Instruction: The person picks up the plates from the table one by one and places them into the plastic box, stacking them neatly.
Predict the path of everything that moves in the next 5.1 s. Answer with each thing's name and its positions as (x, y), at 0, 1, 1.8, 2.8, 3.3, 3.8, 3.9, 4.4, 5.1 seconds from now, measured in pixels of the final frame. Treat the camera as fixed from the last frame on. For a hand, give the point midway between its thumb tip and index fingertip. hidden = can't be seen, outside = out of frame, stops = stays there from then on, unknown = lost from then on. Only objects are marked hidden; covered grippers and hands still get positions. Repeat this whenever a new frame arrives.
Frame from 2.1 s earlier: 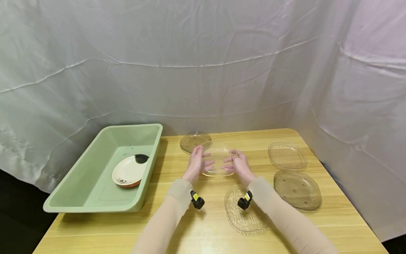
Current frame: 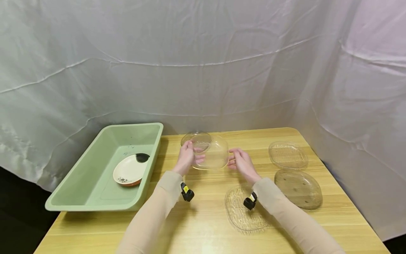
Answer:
clear smooth plastic plate: (209, 152) (189, 141) (159, 141) (128, 150) (126, 155) (127, 160) (127, 161) (130, 163) (130, 164)
left hand: (194, 141) (174, 132) (144, 133) (112, 144) (110, 149) (111, 154) (112, 154) (115, 156) (117, 156)
right hand: (233, 151) (219, 148) (198, 152) (181, 164) (179, 169) (178, 171) (178, 172) (177, 175) (178, 176)

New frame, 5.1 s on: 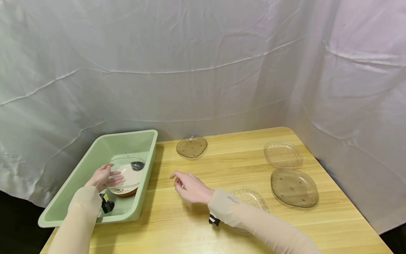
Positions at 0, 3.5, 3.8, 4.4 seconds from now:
left hand: (111, 165) (110, 162) (120, 149) (157, 130)
right hand: (174, 182) (171, 182) (182, 177) (209, 166)

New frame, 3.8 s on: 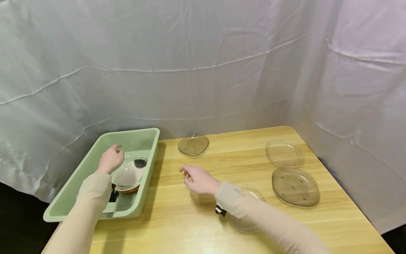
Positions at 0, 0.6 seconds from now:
left hand: (122, 147) (159, 128)
right hand: (183, 175) (210, 165)

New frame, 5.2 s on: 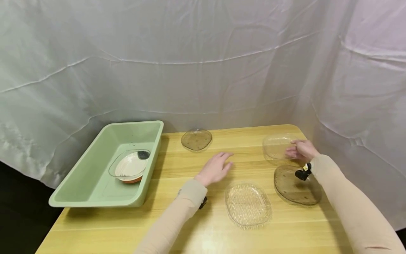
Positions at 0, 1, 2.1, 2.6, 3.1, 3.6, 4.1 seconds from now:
clear textured plastic plate: (282, 147) (257, 143) (234, 152) (228, 156) (227, 158) (227, 160) (221, 158)
left hand: (234, 158) (220, 150) (211, 139) (216, 141) (215, 145) (215, 146) (211, 145)
right hand: (292, 144) (268, 139) (247, 145) (242, 148) (238, 153) stops

